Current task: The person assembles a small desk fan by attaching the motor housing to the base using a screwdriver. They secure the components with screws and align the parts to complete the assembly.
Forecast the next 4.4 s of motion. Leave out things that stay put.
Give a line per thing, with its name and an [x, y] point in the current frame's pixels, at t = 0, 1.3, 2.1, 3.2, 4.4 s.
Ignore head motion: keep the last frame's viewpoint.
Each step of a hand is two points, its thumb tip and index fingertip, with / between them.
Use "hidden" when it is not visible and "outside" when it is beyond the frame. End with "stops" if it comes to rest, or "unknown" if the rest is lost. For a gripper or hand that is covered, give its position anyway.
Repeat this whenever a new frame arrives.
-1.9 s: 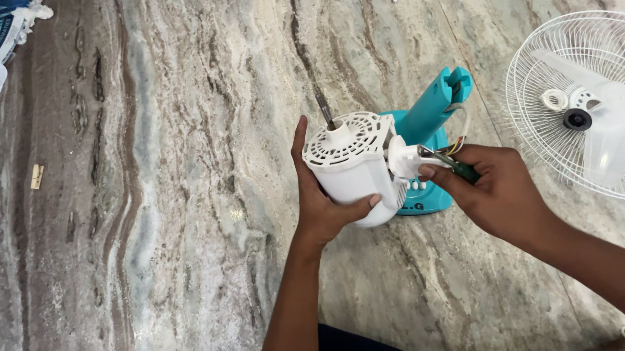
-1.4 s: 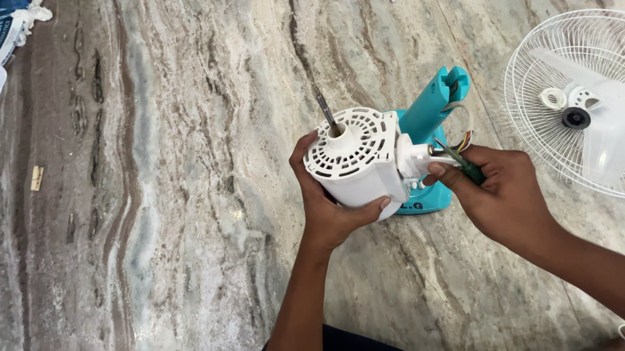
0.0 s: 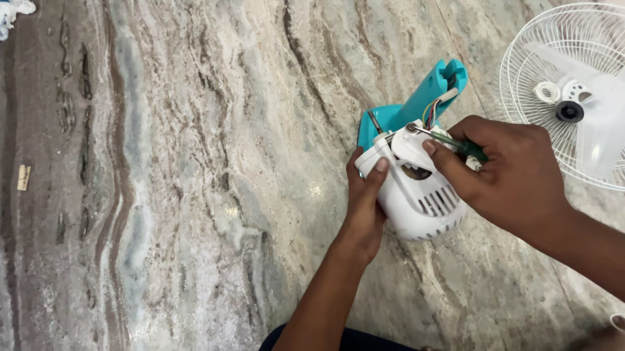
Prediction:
white fan motor housing: [412, 185] [413, 194] [400, 191] [315, 169] [358, 204]
teal fan base with stand: [405, 119] [405, 119] [405, 119] [405, 119] [421, 224]
green-handled screwdriver: [455, 144] [459, 161] [447, 174] [489, 176] hidden
left hand: [388, 164]/[364, 147] [400, 180]/[389, 153] [407, 196]/[366, 162] [292, 164]/[290, 144] [371, 209]/[296, 150]
right hand: [435, 150]/[451, 152] [438, 164]/[456, 168] [427, 177]/[440, 170] [461, 182]/[461, 180] [425, 181]/[424, 153]

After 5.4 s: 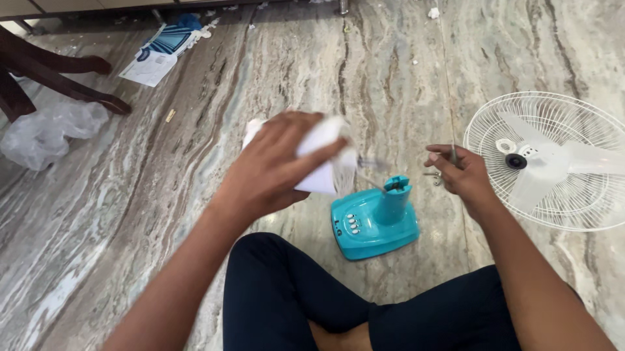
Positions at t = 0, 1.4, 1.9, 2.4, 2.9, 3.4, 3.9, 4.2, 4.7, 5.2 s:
white fan motor housing: [314, 158] [432, 129] [406, 93] [313, 119] [313, 133] [303, 141] [326, 138] [329, 130] [304, 133] [299, 131]
teal fan base with stand: [377, 220] [377, 220] [377, 220] [358, 228] [354, 223] [356, 225] [349, 227] [350, 225] [373, 231] [390, 241]
green-handled screwdriver: [454, 156] [437, 171] [407, 185] [382, 197] [376, 180] [385, 176] [374, 187] stops
left hand: [322, 188]/[350, 141] [405, 173]/[424, 76] [387, 153]/[368, 57] [334, 163]/[269, 112] [336, 175]/[268, 129] [318, 189]/[261, 123] [332, 183]/[290, 117] [334, 176]/[291, 109] [317, 177]/[266, 118] [311, 172]/[261, 118]
right hand: [432, 158]/[428, 151] [450, 139]/[435, 143] [395, 214]/[394, 166] [359, 214]/[349, 185] [349, 183]/[355, 182] [364, 208]/[358, 173] [355, 203]/[352, 178] [353, 192]/[346, 167] [356, 196]/[344, 164] [355, 198]/[339, 165]

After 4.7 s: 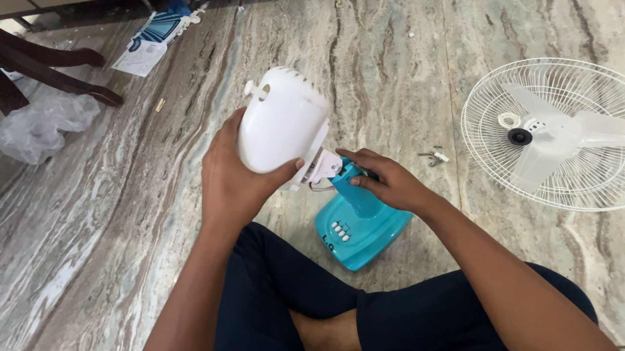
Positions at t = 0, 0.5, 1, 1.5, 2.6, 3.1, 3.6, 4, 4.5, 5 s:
white fan motor housing: [283, 122] [278, 120] [282, 125] [286, 132] [284, 125] [302, 133] [325, 129] [336, 129] [336, 128] [331, 125]
teal fan base with stand: [361, 219] [378, 229] [377, 229] [377, 227] [350, 222] [340, 225] [341, 224] [340, 223] [338, 221] [336, 218]
green-handled screwdriver: [367, 172] [369, 172] [371, 172] [373, 172] [360, 181] [363, 179] [361, 171] [359, 169] [354, 169] [349, 166]
left hand: [299, 166]/[245, 109] [291, 161]/[240, 109] [292, 166]/[246, 117] [295, 173]/[254, 121] [297, 165]/[247, 116] [314, 180]/[261, 118] [331, 174]/[282, 110] [338, 175]/[292, 108] [334, 173]/[295, 106] [330, 168]/[290, 102]
right hand: [350, 184]/[337, 152] [347, 186]/[330, 153] [348, 190]/[333, 159] [348, 185]/[342, 160] [333, 199]/[338, 153] [341, 178]/[335, 167] [340, 177]/[336, 172] [342, 175]/[333, 163] [338, 175]/[331, 163] [333, 172]/[326, 158]

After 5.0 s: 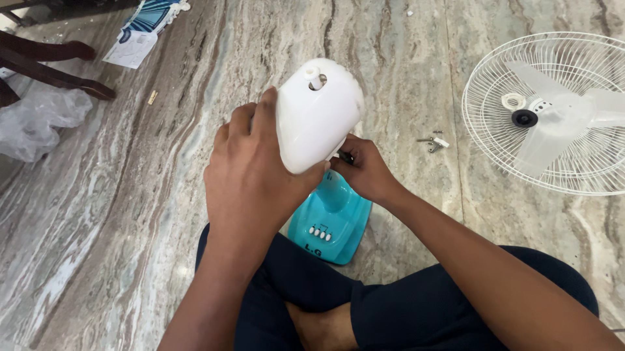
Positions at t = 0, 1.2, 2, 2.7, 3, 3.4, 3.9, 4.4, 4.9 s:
white fan motor housing: [318, 115] [302, 122] [324, 138] [271, 140] [283, 145] [303, 144] [305, 145] stops
teal fan base with stand: [331, 216] [330, 221] [338, 226] [418, 253] [422, 254] [429, 256] [428, 266] [429, 271] [425, 256]
green-handled screwdriver: [345, 156] [343, 167] [360, 173] hidden hidden hidden hidden hidden [475, 132]
left hand: [319, 165]/[267, 90] [308, 171]/[251, 100] [328, 186]/[275, 118] [277, 163]/[252, 134] [283, 166]/[266, 137] [298, 160]/[285, 134] [300, 162]/[288, 138] stops
right hand: [328, 163]/[319, 149] [321, 177]/[316, 169] [340, 194]/[333, 165] [355, 211]/[348, 164] [362, 211]/[357, 166] [370, 217]/[364, 166] [370, 220]/[372, 174] [369, 223]/[369, 176] [447, 143]/[459, 134]

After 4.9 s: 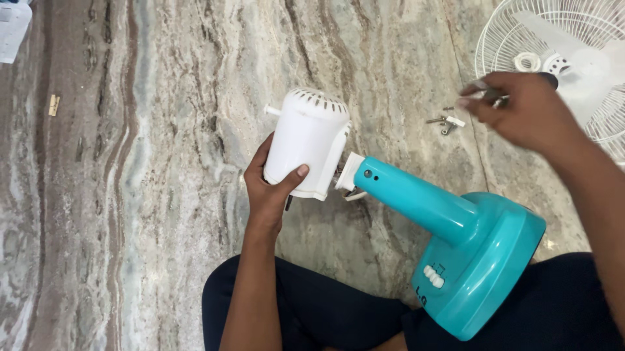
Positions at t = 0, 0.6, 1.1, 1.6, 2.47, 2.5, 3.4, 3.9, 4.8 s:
green-handled screwdriver: [490, 94] [453, 119] [451, 118] [440, 104] hidden hidden hidden [395, 151] [411, 128]
long metal bolt: [434, 121] [434, 121] [439, 119] [399, 115] [361, 175] stops
right hand: [462, 111]/[469, 97] [448, 130]/[444, 114] [446, 127]/[447, 118] [420, 122]/[417, 113] [377, 182]/[363, 169] [377, 182]/[363, 168] [378, 184]/[371, 173] [392, 174]/[381, 148] [398, 138]/[391, 132]

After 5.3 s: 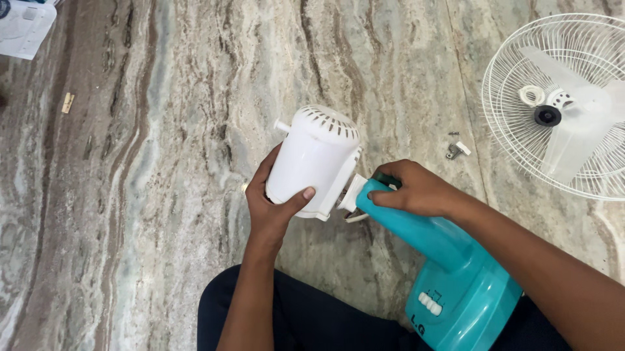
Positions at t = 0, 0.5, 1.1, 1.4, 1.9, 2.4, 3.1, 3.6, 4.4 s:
white fan motor housing: [312, 162] [295, 126] [339, 149] [317, 155] [282, 149] [282, 76] [291, 56] [290, 57] [308, 62]
teal fan base with stand: [455, 268] [404, 243] [353, 208] [355, 208] [330, 197] [336, 154] [342, 141] stops
green-handled screwdriver: [386, 178] [390, 150] [391, 157] [392, 160] [378, 168] [374, 173] [454, 151] [446, 159] [420, 142]
small metal nut: [449, 156] [449, 156] [449, 156] [449, 156] [449, 156] [449, 156] [449, 156] [422, 152] [377, 146]
left hand: [312, 189]/[286, 146] [302, 185]/[242, 114] [320, 191]/[305, 109] [313, 196]/[263, 141] [372, 171]/[346, 153] [356, 168]/[336, 129] [348, 140]/[303, 125] [347, 140]/[305, 128] [360, 145]/[323, 135]
right hand: [374, 197]/[377, 187] [370, 169]/[371, 141] [365, 166]/[379, 132] [367, 164]/[375, 131] [353, 166]/[371, 137] [357, 177]/[364, 145] [460, 162]/[457, 157] [446, 171]/[450, 163] [386, 152]/[386, 145]

